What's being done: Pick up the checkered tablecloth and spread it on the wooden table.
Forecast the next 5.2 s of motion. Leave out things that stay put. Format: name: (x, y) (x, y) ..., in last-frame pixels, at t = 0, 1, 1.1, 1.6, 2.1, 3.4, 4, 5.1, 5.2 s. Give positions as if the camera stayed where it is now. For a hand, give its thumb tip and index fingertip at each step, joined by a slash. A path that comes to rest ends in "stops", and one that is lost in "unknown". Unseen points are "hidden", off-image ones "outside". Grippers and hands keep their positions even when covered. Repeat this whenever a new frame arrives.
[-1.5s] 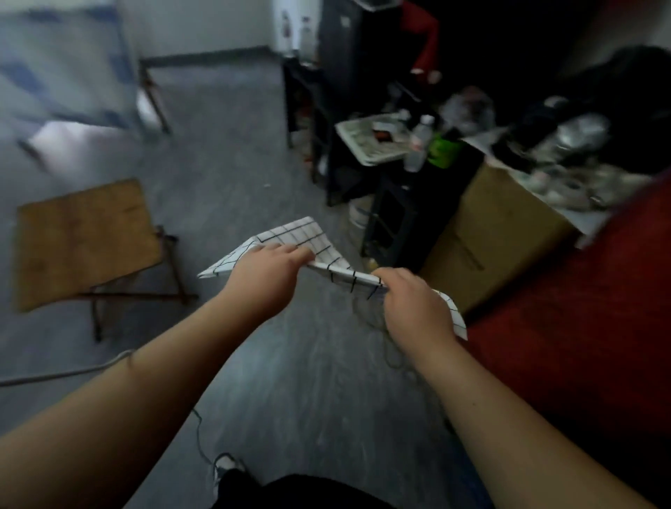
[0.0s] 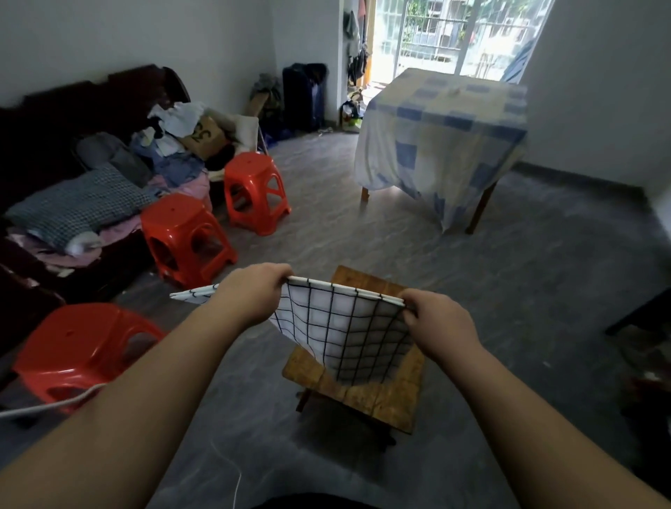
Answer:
white checkered tablecloth: (338, 325) (354, 299) (349, 295) (359, 297) (390, 308) (371, 327) (353, 313) (325, 171) (326, 155)
left hand: (279, 277)/(291, 281) (344, 235)/(365, 228) (341, 233)/(362, 226) (354, 218)/(353, 206) (340, 234)/(343, 232) (396, 234)/(394, 233) (372, 215)/(372, 217) (279, 33)/(287, 44) outside/(272, 13)
right hand: (405, 309)/(398, 304) (395, 238)/(395, 206) (391, 234)/(386, 211) (379, 223)/(381, 230) (419, 234)/(421, 247) (384, 249)/(389, 229) (380, 248)/(371, 239) (433, 40)/(431, 59) (438, 5)/(447, 31)

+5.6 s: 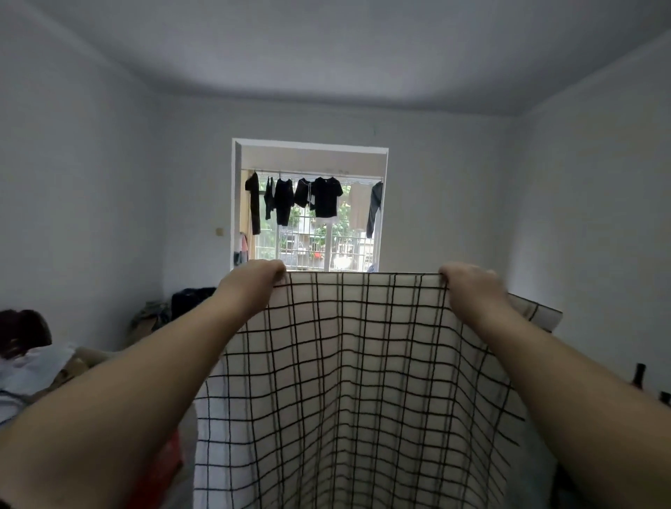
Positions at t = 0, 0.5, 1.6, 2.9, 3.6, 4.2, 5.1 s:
white checkered tablecloth: (354, 394) (352, 416) (352, 368) (360, 508) outside outside outside
left hand: (268, 276)/(277, 280) (280, 299)/(291, 297) (307, 267)/(311, 267) (294, 487)/(300, 484) outside outside outside
right hand: (460, 284)/(446, 285) (447, 306)/(436, 305) (424, 283)/(419, 282) (463, 508)/(453, 500) outside outside outside

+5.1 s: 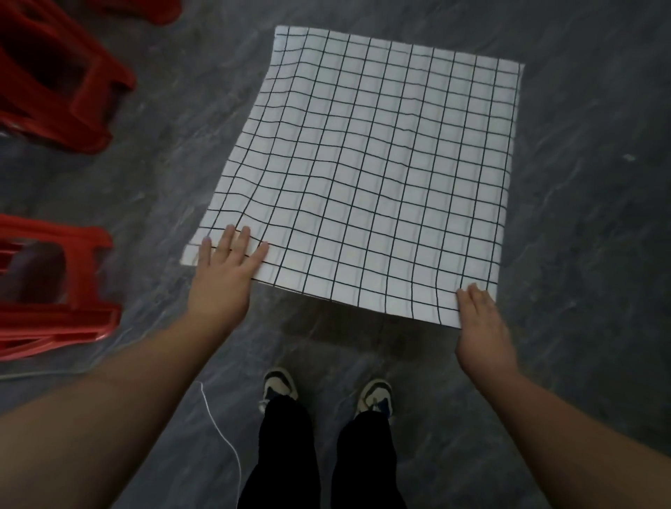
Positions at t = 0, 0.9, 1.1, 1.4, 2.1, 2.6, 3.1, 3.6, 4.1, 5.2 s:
white checkered tablecloth: (369, 173) (369, 207) (369, 212) (375, 196) (387, 173) (387, 173) (386, 172) (390, 170) stops
left hand: (233, 282)/(262, 236) (194, 356)/(238, 310) (194, 366)/(237, 321) (222, 375)/(252, 327) (283, 323)/(303, 276) (398, 295)/(417, 255) (468, 313)/(487, 277) (468, 308)/(489, 275) (463, 309)/(491, 269) (462, 303)/(475, 254)
right hand: (474, 336)/(462, 289) (502, 428)/(472, 361) (499, 439)/(468, 372) (463, 439)/(445, 378) (468, 370)/(459, 317) (483, 333)/(516, 296) (475, 327)/(475, 317) (476, 334)/(477, 349) (489, 323)/(524, 290) (493, 297)/(511, 257)

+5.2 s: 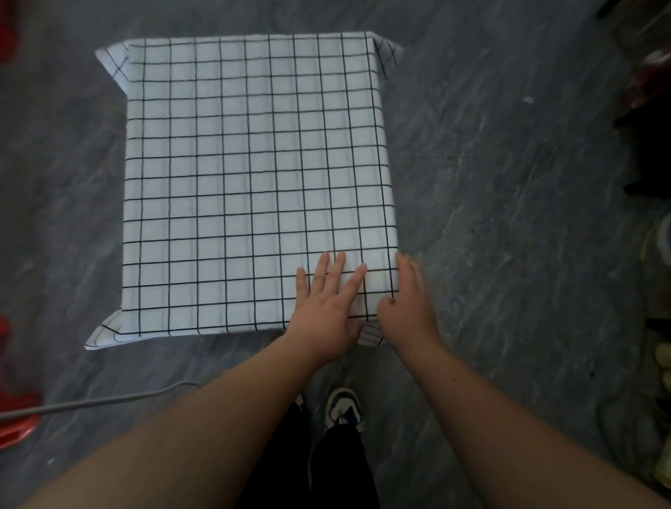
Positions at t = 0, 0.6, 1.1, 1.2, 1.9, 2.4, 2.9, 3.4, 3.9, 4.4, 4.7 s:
white checkered tablecloth: (257, 184) (257, 184) (249, 170) (248, 168) (251, 161) (255, 162) (235, 163) (264, 169) (258, 150) stops
left hand: (361, 315)/(360, 260) (165, 283)/(135, 244) (133, 305)/(130, 277) (138, 329)/(132, 280) (142, 331)/(138, 289) (146, 338)/(143, 293) (104, 247)/(100, 211) (131, 179)/(129, 165) (121, 110)/(109, 93) (146, 73)/(138, 49) (148, 71)/(135, 45)
right hand: (390, 301)/(400, 252) (249, 258)/(243, 218) (135, 257)/(131, 221) (131, 260)/(127, 224) (125, 277)/(120, 242) (128, 289)/(125, 251) (139, 228)/(133, 186) (157, 183)/(157, 150) (148, 120)/(148, 91) (163, 94)/(166, 67) (185, 66)/(189, 31)

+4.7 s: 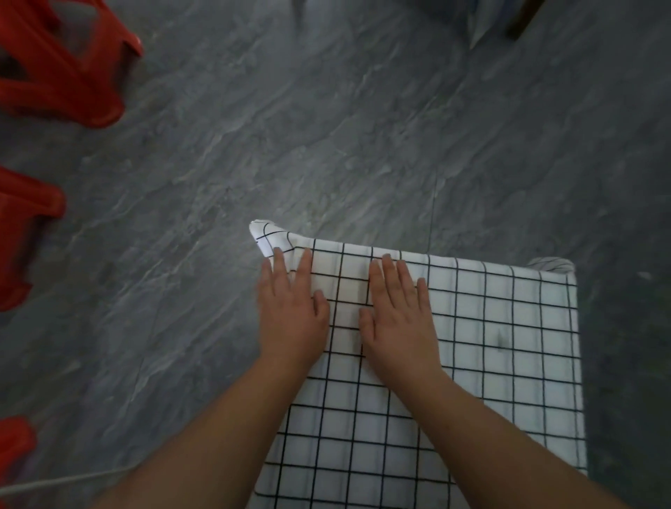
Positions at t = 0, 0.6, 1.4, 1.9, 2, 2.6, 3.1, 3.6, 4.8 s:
left hand: (317, 292)/(305, 254) (394, 280)/(388, 241) (369, 276)/(352, 238) (363, 283)/(346, 245) (359, 298)/(345, 260) (343, 343)/(324, 293) (338, 434)/(329, 384) (337, 450)/(325, 395) outside
right hand: (368, 306)/(380, 262) (443, 296)/(457, 261) (517, 304)/(538, 275) (534, 304)/(549, 271) (541, 317)/(555, 281) (526, 361)/(544, 322) (522, 454)/(541, 411) (535, 473)/(557, 428) outside

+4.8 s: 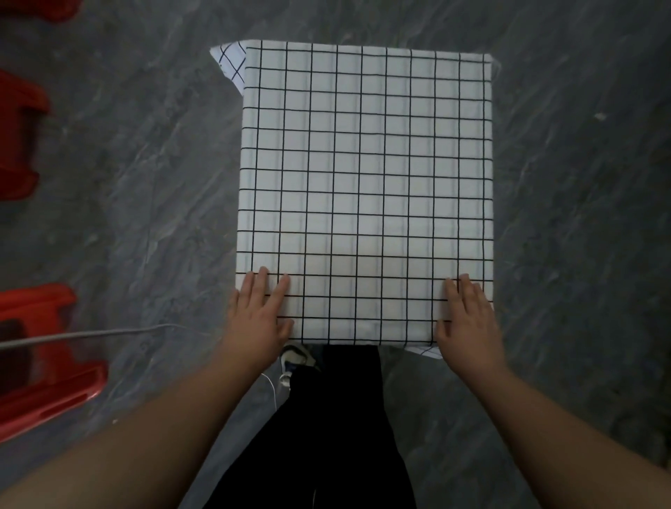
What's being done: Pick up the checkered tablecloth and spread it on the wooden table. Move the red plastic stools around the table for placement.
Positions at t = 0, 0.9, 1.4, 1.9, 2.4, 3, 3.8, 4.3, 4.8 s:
red plastic stool: (44, 357) (44, 357) (44, 357) (44, 357) (44, 357) (44, 357) (44, 357) (44, 357) (33, 342)
left hand: (291, 318)/(282, 274) (271, 272)/(258, 202) unknown
right hand: (445, 324)/(452, 283) (446, 281)/(466, 218) unknown

